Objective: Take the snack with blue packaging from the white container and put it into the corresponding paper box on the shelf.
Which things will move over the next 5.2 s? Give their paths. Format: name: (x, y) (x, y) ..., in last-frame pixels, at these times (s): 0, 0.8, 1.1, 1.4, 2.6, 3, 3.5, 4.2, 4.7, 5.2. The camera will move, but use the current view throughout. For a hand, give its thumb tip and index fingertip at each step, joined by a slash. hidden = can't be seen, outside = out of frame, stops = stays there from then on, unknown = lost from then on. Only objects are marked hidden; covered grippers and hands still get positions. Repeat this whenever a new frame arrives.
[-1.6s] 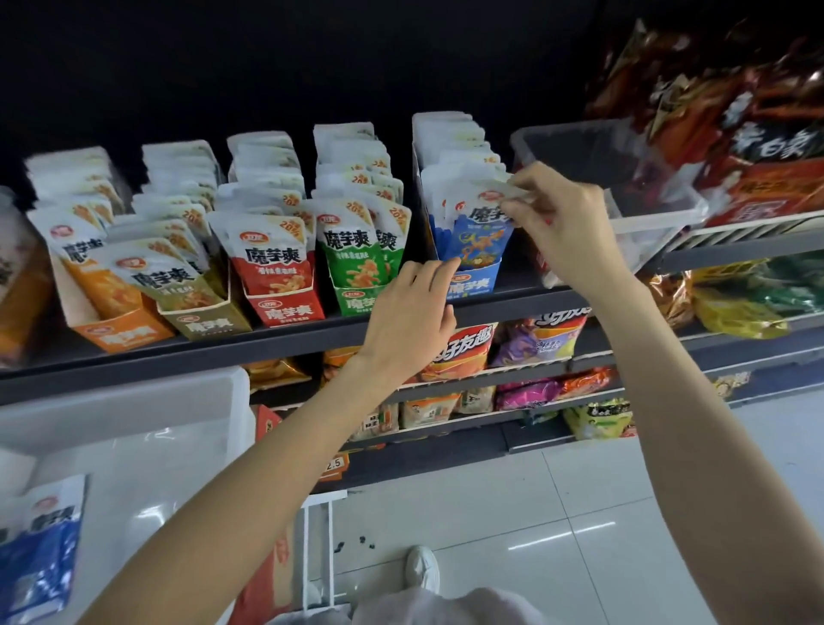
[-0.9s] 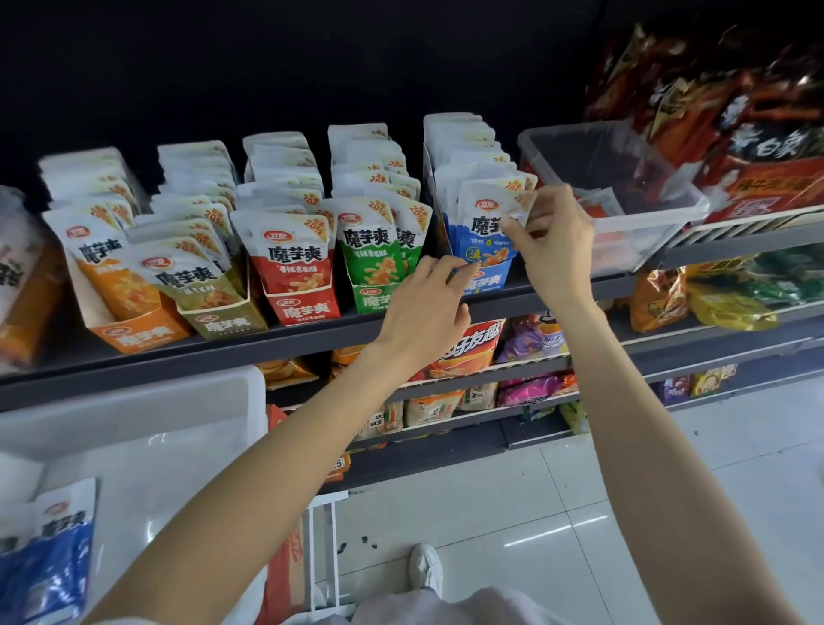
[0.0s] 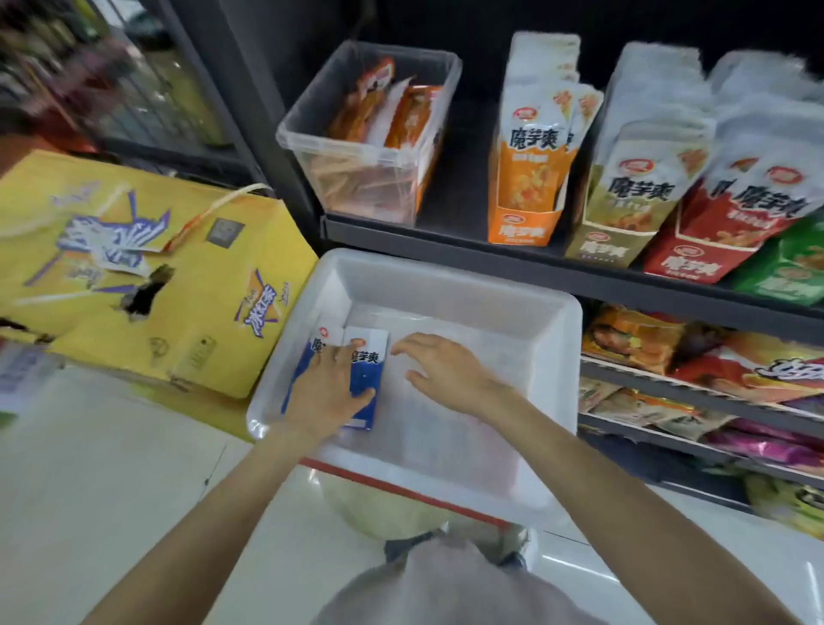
blue snack packet: (363, 378) (423, 340) (506, 323) (748, 369) outside outside outside stops
blue snack packet: (313, 361) (313, 361) (313, 361) (313, 361) (313, 361) (313, 361) (313, 361) (314, 371) (318, 384) (417, 314)
left hand: (372, 387)/(354, 340) (408, 335)/(412, 325) (490, 314)/(503, 305) (715, 355)/(734, 336) outside outside outside (296, 405)/(294, 363) (283, 411)/(280, 366) (408, 365)/(400, 305)
right hand: (414, 366)/(392, 345) (454, 347)/(456, 309) (565, 305)/(577, 284) (794, 327)/(814, 337) outside outside outside (343, 383)/(344, 325) (338, 354)/(347, 346) (438, 309)/(451, 270)

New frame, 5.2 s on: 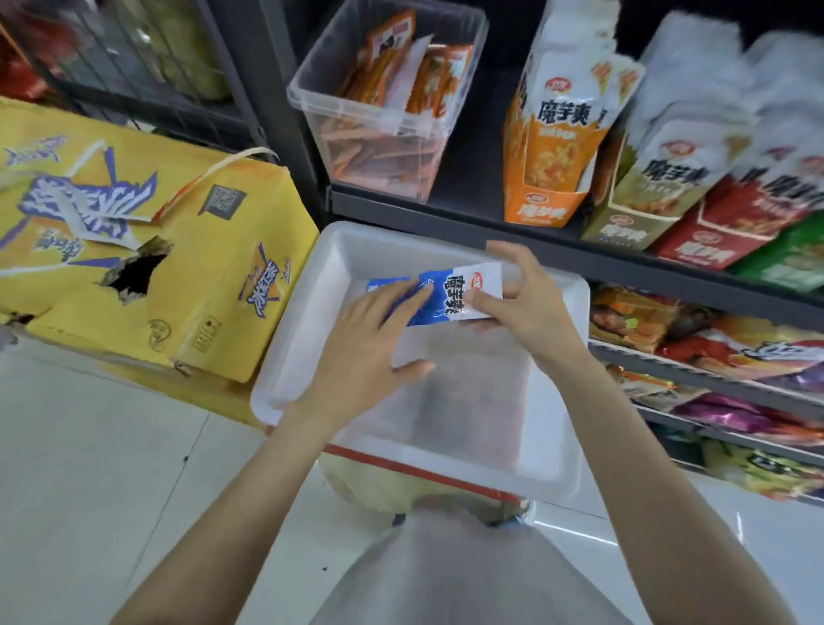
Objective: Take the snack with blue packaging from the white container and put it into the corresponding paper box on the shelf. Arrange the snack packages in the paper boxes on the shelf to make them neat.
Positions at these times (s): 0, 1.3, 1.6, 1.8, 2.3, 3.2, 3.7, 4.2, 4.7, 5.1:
blue snack packet: (435, 295) outside outside outside outside outside stops
left hand: (431, 349)/(422, 286) outside outside outside outside outside outside outside outside outside
right hand: (464, 291)/(477, 251) outside outside outside outside outside outside outside outside outside

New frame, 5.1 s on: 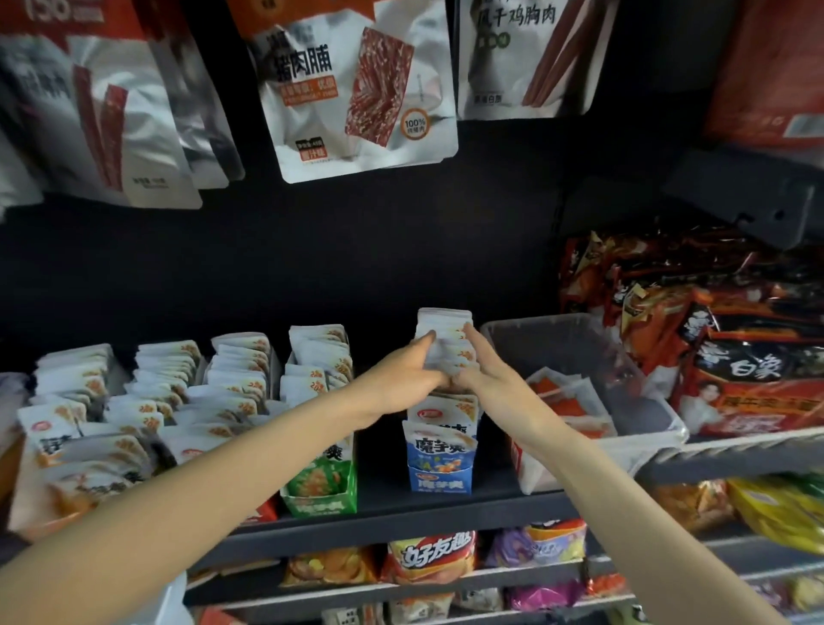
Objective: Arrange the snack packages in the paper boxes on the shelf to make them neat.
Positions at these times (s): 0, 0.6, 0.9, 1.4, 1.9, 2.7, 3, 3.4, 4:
blue snack packet: (440, 451) (440, 451) (440, 451) (447, 440) (450, 438) (454, 447) (453, 440) stops
left hand: (452, 374)/(435, 324) (449, 456)/(462, 351) (447, 438)/(453, 368) (456, 419)/(392, 348) (448, 377)/(420, 344) (428, 358)/(399, 331) (433, 355)/(411, 327) (422, 337)/(391, 316) (438, 378)/(398, 338)
right hand: (448, 368)/(462, 317) (451, 344)/(446, 315) (445, 345)/(446, 333) (500, 380)/(496, 329) (449, 422)/(480, 340) (449, 421)/(490, 341) (442, 391)/(463, 323) (430, 361)/(457, 308) (427, 350)/(422, 308)

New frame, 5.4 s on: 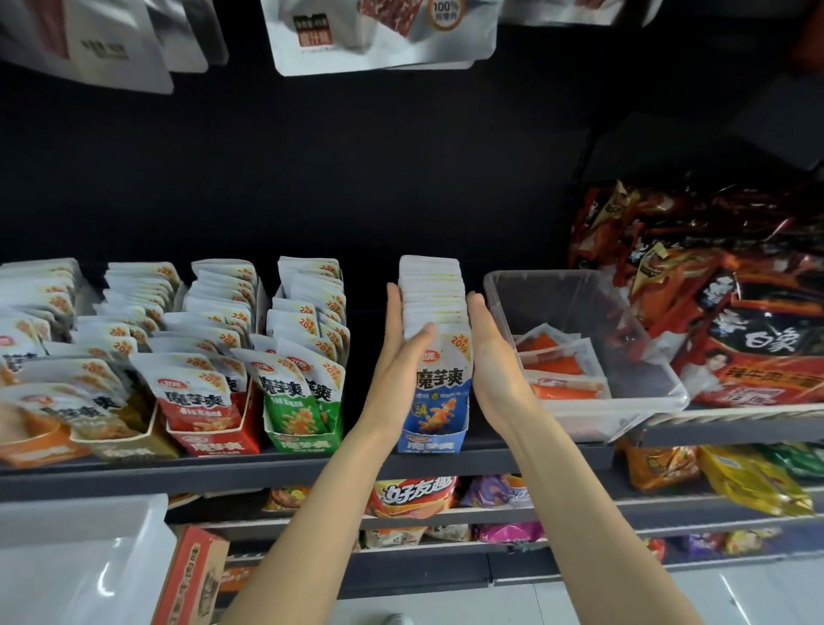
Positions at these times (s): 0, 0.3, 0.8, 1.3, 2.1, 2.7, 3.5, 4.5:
blue snack packet: (438, 387) (431, 389) (434, 387) (441, 385) (433, 378) (436, 379) (468, 379) (455, 394)
blue paper box of snack packets: (434, 369) (431, 370) (433, 369) (436, 372) (431, 369) (434, 368) (465, 368) (456, 375)
left hand: (432, 328)/(397, 282) (404, 283)/(390, 260) (403, 273)/(391, 258) (434, 358)/(405, 313) (403, 388)/(392, 323) (422, 396)/(400, 337) (446, 397)/(430, 336) (273, 384)/(263, 299)
right hand: (469, 300)/(433, 304) (462, 270)/(426, 284) (488, 273)/(474, 265) (436, 399)/(460, 338) (426, 406)/(460, 358) (435, 399)/(462, 352) (460, 411)/(487, 374) (331, 300)/(331, 275)

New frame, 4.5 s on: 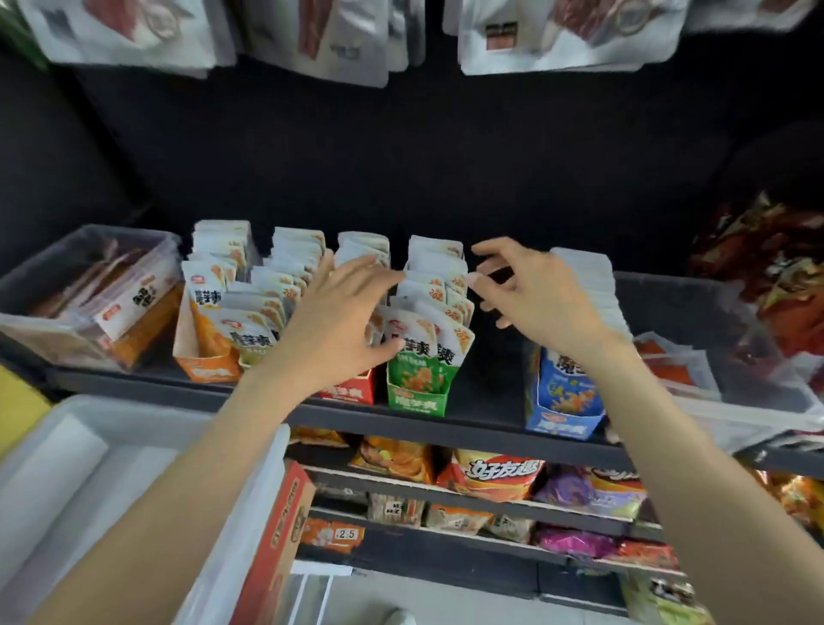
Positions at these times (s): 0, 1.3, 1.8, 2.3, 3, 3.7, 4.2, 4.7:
green paper box of snack packets: (426, 339) (475, 342) (480, 341) (476, 338) (476, 341) (458, 342) stops
left hand: (409, 338)/(408, 265) (455, 276)/(459, 246) (474, 272)/(475, 267) (457, 285)/(451, 255) (479, 340)/(441, 272) (467, 366)/(429, 267) (465, 368)/(434, 271) (452, 302)/(422, 268)
right hand: (468, 272)/(468, 251) (506, 259)/(497, 240) (494, 250)/(488, 249) (493, 320)/(524, 256) (475, 344)/(531, 286) (475, 329)/(485, 282) (471, 346)/(475, 292) (470, 320)/(522, 258)

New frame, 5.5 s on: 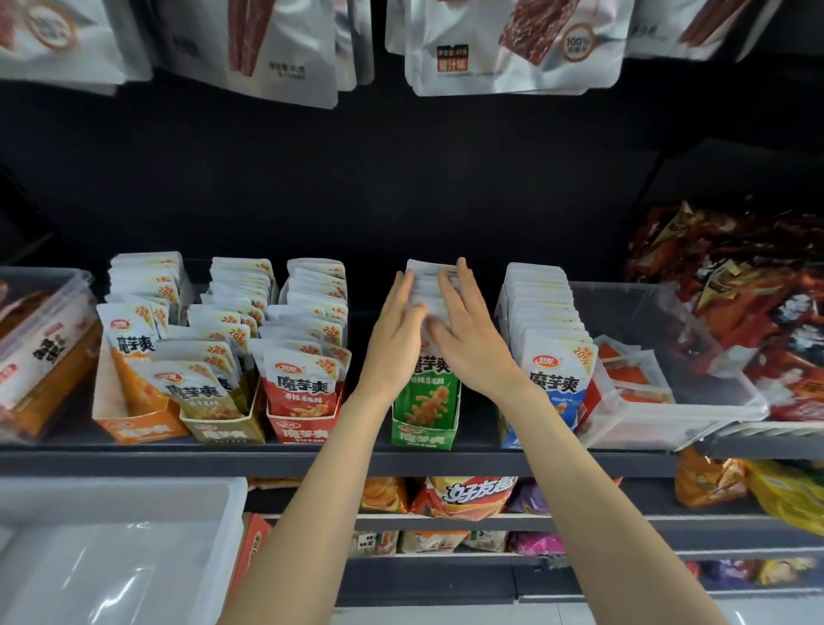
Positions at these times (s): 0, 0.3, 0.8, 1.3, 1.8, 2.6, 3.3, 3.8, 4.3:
green paper box of snack packets: (429, 367) (441, 361) (436, 362) (435, 363) (435, 363) (436, 362) (439, 371) (440, 370) (447, 372)
left hand: (422, 300)/(411, 265) (446, 347)/(403, 280) (441, 361)/(398, 288) (434, 342)/(404, 294) (429, 319)/(403, 278) (428, 330)/(403, 295) (430, 288)/(405, 261) (426, 332)/(397, 281) (445, 408)/(416, 334)
right hand: (430, 313)/(443, 266) (433, 282)/(436, 249) (427, 259)/(425, 257) (446, 330)/(467, 295) (457, 300)/(459, 280) (460, 336)/(458, 313) (444, 312)/(462, 267) (456, 370)/(482, 310) (461, 394)/(480, 341)

